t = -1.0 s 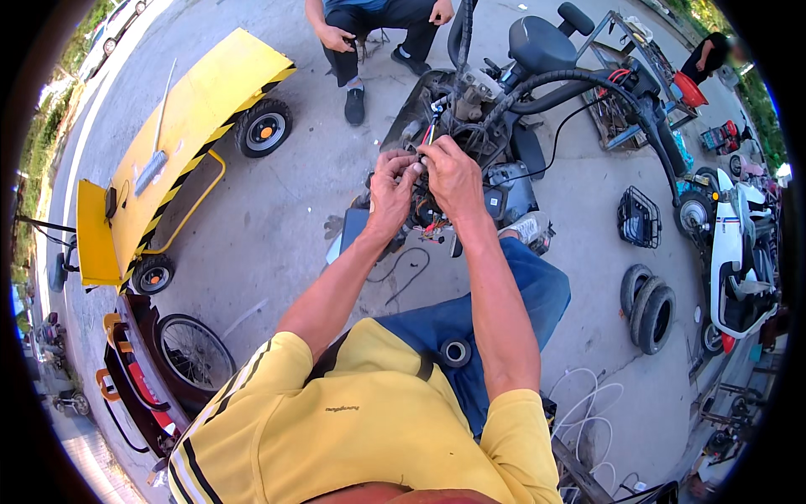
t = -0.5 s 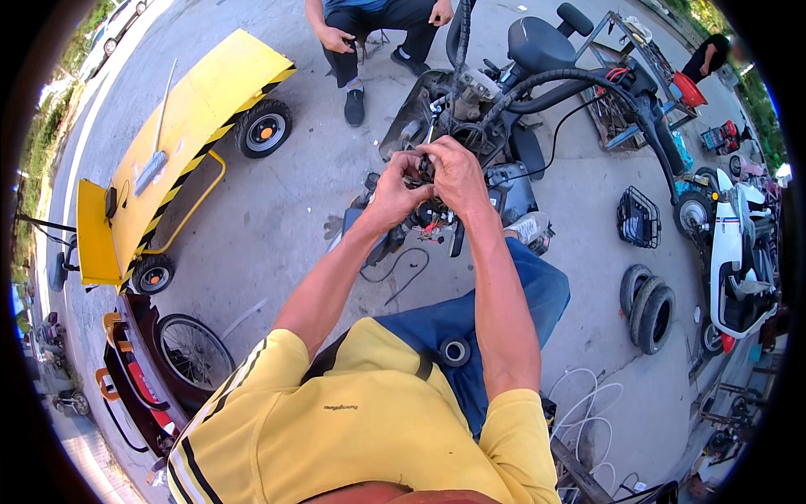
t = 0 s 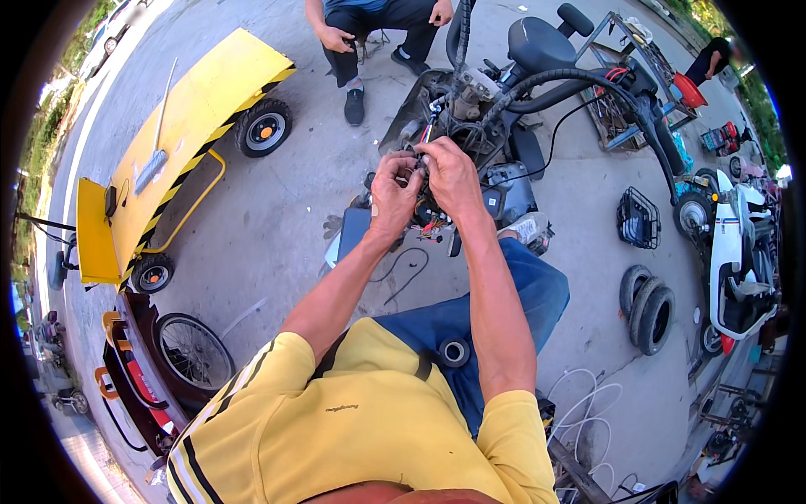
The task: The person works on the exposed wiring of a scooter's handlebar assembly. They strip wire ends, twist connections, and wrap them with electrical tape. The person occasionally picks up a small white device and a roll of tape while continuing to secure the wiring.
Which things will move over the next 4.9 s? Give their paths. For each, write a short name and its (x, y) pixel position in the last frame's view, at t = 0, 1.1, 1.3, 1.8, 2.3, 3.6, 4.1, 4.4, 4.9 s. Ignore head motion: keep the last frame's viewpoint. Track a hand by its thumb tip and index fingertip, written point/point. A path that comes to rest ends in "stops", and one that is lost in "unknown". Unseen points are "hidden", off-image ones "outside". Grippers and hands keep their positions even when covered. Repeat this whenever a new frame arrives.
black smartphone: (353, 231) (353, 231) (353, 231) (353, 231) (353, 231) (355, 233) (452, 275) (540, 318) (555, 325)
black wire bundle with connector: (418, 161) (426, 159) (413, 169) (410, 166) (414, 207) (419, 195) (419, 195) (419, 195) hidden
left hand: (418, 171)/(415, 166) (414, 165)/(413, 164) (409, 161)/(406, 160) (396, 154)/(396, 153) (390, 198)/(389, 196) (353, 260)/(331, 227) (433, 315)/(419, 254) (505, 363)/(522, 299) (508, 324)/(518, 311)
right hand: (430, 157)/(419, 148) (439, 163)/(435, 145) (473, 198)/(473, 179) (467, 251)/(475, 237) (442, 248)/(462, 238) (464, 273)/(476, 258) (486, 310)/(480, 279) (557, 343)/(544, 310) (558, 340)/(552, 317)

